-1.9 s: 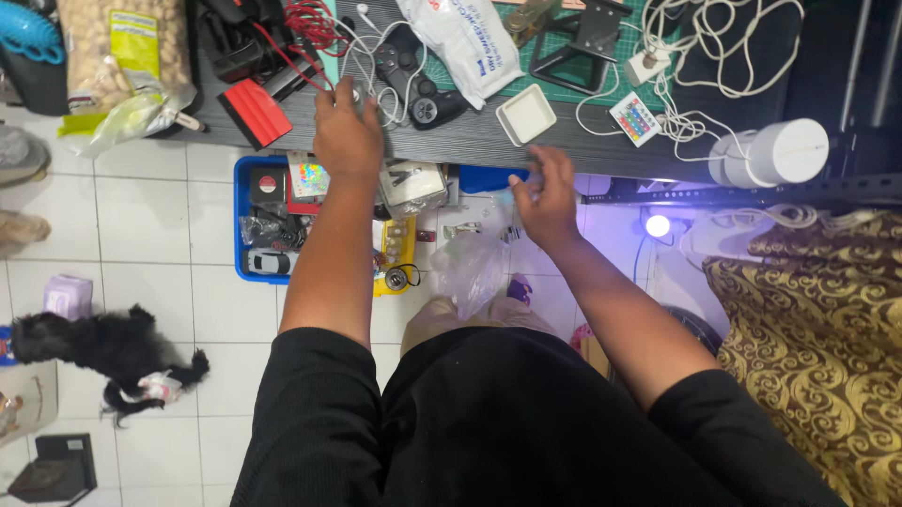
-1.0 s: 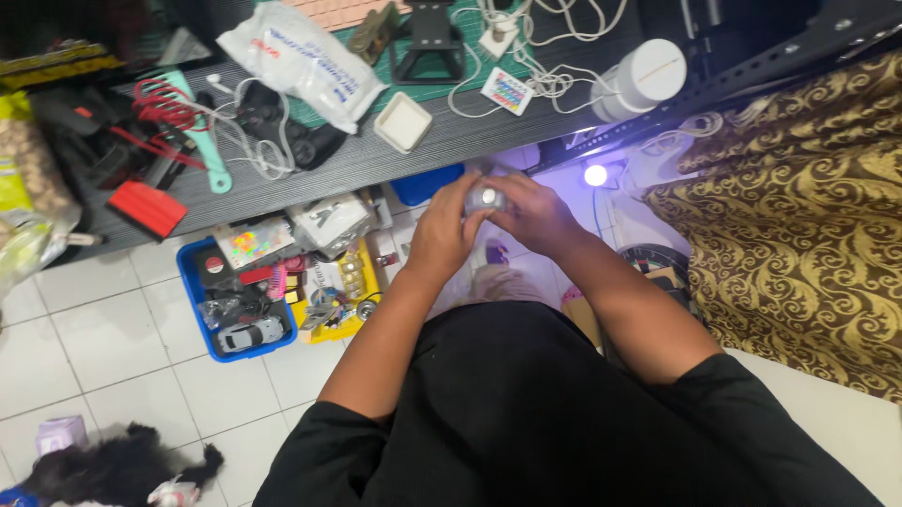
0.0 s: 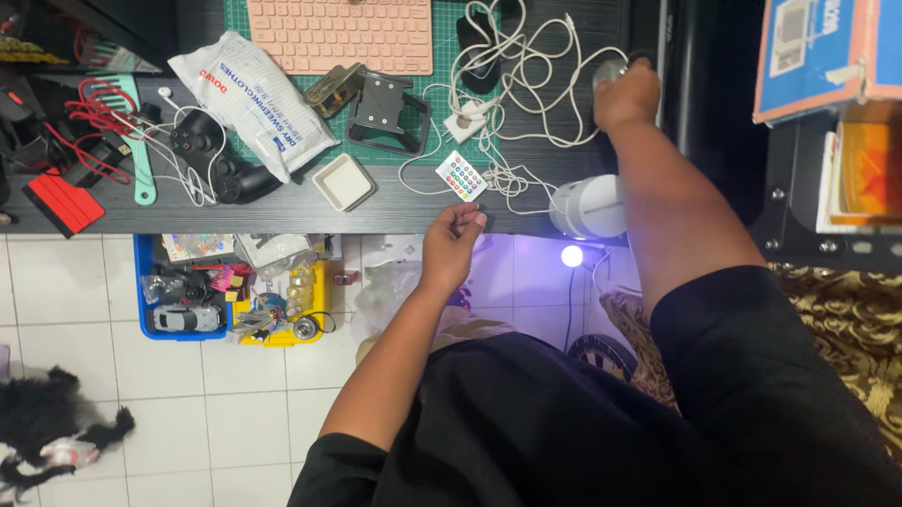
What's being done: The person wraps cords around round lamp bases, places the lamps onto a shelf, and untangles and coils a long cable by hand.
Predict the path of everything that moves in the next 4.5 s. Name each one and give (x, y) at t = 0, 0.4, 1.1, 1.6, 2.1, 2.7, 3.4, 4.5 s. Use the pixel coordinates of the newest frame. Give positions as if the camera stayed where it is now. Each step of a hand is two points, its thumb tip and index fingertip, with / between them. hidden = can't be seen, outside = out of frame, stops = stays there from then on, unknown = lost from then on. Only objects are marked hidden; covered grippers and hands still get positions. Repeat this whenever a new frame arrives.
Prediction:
small clear glass ornament: (609, 75) (607, 77) (596, 24) hidden hidden hidden hidden hidden
round white lamp base with cord: (602, 206) (602, 206) (602, 206) (602, 206) (631, 189) (744, 256) (476, 212) (383, 215)
left hand: (482, 220)/(476, 207) (480, 217)/(473, 205) (457, 215)/(450, 205) (520, 229)/(515, 203) (511, 256)/(518, 216) (531, 215)/(510, 170) (132, 208)/(150, 185) (299, 215)/(328, 190)
right hand: (605, 82)/(630, 73) (607, 83)/(630, 76) (602, 32)/(617, 20) (584, 208)/(605, 149) (601, 230)/(648, 161) (711, 275)/(758, 177) (456, 241)/(477, 177) (321, 264)/(322, 253)

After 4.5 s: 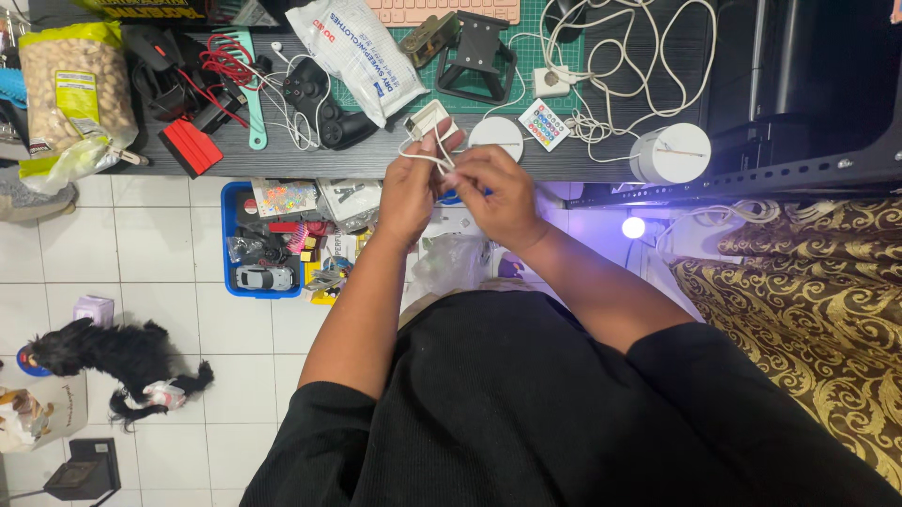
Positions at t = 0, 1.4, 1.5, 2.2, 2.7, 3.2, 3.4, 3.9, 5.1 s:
round white lamp base with cord: (495, 141) (495, 141) (495, 141) (495, 141) (495, 141) (484, 182) hidden hidden (552, 280)
left hand: (428, 140)/(448, 123) (458, 184)/(443, 142) (461, 186)/(451, 144) (454, 205)/(445, 218) (448, 132)/(440, 145) (482, 151)/(477, 159) (481, 162)/(475, 167) (513, 194)/(517, 197) (549, 197)/(570, 197)
right hand: (451, 183)/(454, 171) (519, 200)/(511, 188) (531, 185)/(524, 180) (684, 76)/(675, 44) (558, 149)/(568, 178) (795, 30)/(717, 70) (692, 131)/(663, 171) (647, 119)/(625, 108) (630, 214)/(595, 226)

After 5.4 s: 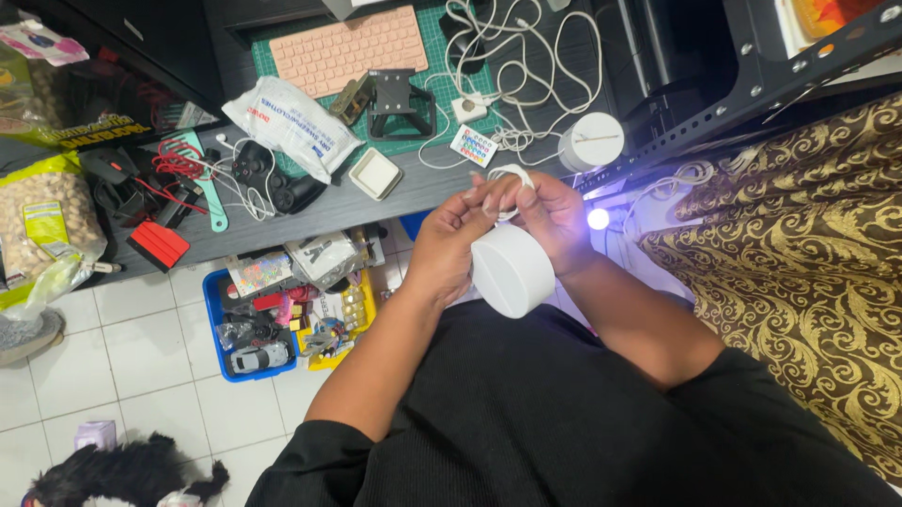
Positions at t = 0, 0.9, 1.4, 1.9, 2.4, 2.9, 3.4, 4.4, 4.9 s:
round white lamp base with cord: (512, 270) (474, 256) (475, 238) (469, 255) (493, 280) (486, 289) (509, 246) (626, 199) outside
left hand: (491, 206)/(498, 189) (460, 195)/(459, 192) (468, 183)/(459, 178) (458, 193)/(461, 191) (468, 214)/(476, 224) (482, 197)/(487, 228) (474, 149)/(493, 188) (607, 166)/(620, 163) outside/(892, 67)
right hand: (526, 192)/(506, 209) (542, 170)/(530, 178) (485, 201)/(490, 179) (487, 199)/(490, 203) (485, 205)/(485, 207) (518, 203)/(495, 210) (541, 214)/(516, 197) (657, 190)/(652, 162) outside

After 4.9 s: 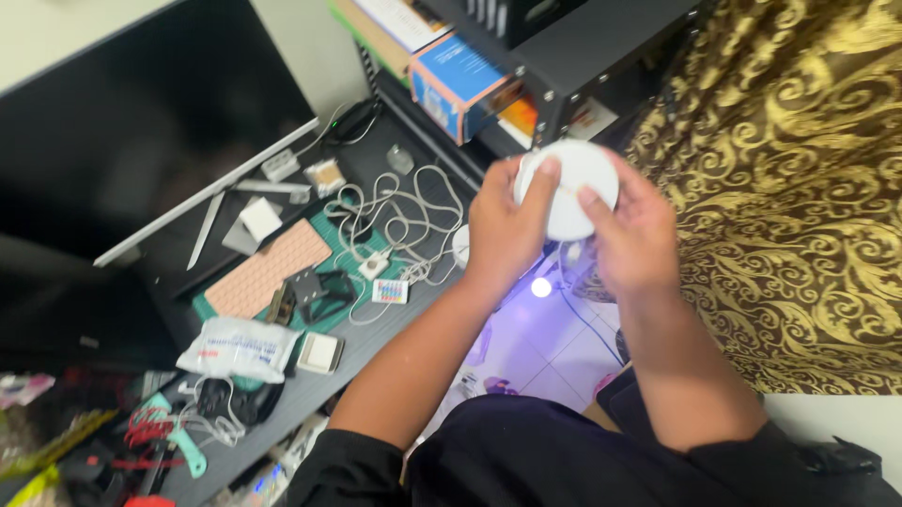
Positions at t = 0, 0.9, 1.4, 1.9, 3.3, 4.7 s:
round white lamp base with cord: (568, 189) outside outside outside hidden hidden
round white lamp base with cord: (462, 245) hidden hidden hidden (464, 245) (432, 239)
left hand: (546, 165)/(534, 168) outside outside outside (445, 339)/(438, 331) (415, 264)/(396, 259)
right hand: (584, 189)/(594, 145) outside outside outside (455, 271)/(447, 222) (420, 228)/(408, 220)

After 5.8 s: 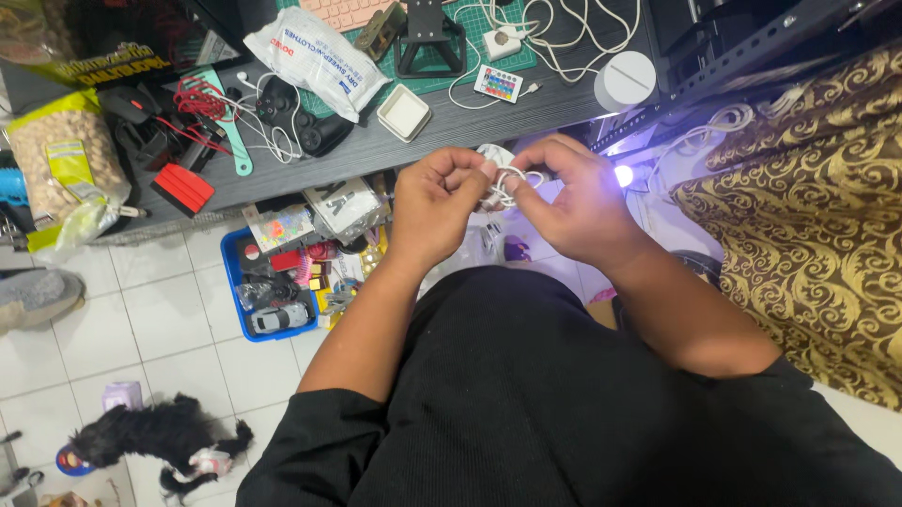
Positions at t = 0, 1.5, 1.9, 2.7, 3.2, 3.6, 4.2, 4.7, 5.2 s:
round white lamp base with cord: (493, 169) (527, 215) (524, 210) (517, 201) (536, 198) (536, 203) (532, 208) (525, 212) (499, 198)
left hand: (489, 168)/(492, 167) (535, 182)/(525, 163) (542, 190)/(535, 178) (515, 167)/(491, 168) (535, 170)/(516, 167) (515, 160)/(483, 175) (504, 165)/(476, 176) (528, 174)/(495, 176) (479, 134)/(452, 164)
right hand: (510, 188)/(519, 166) (563, 159)/(569, 154) (565, 156)/(564, 136) (560, 170)/(567, 157) (583, 173)/(574, 136) (548, 176)/(546, 154) (562, 183)/(547, 169) (550, 167)/(539, 154) (563, 183)/(563, 171)

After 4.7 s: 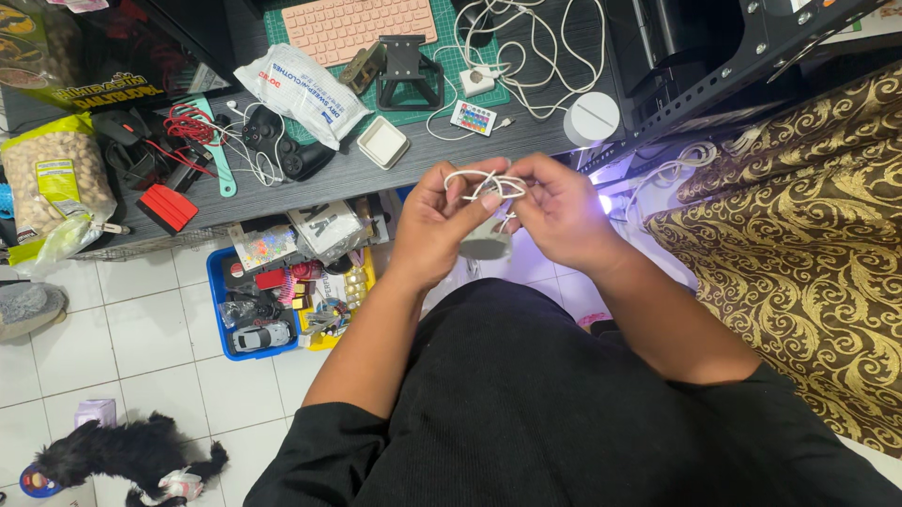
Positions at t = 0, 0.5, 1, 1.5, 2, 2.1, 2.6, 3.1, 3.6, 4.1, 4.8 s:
round white lamp base with cord: (486, 237) (460, 223) (461, 230) (462, 238) (463, 247) (463, 252) (462, 282) (474, 279) (486, 276) (482, 275) (477, 273)
left hand: (487, 201)/(456, 202) (443, 164)/(419, 190) (457, 200)/(413, 131) (480, 198)/(435, 136) (509, 246)/(494, 184) (510, 263)/(504, 195) (456, 199)/(474, 211) (431, 175)/(451, 199) (469, 193)/(477, 194) (463, 199)/(470, 190) (503, 230)/(490, 192)
right hand: (511, 196)/(501, 183) (518, 210)/(518, 199) (541, 200)/(542, 201) (493, 243)/(515, 248) (504, 211)/(492, 195) (511, 210)/(496, 202) (544, 174)/(535, 175) (530, 175)/(530, 169) (486, 198)/(491, 189) (503, 212)/(500, 210) (516, 182)/(506, 183)

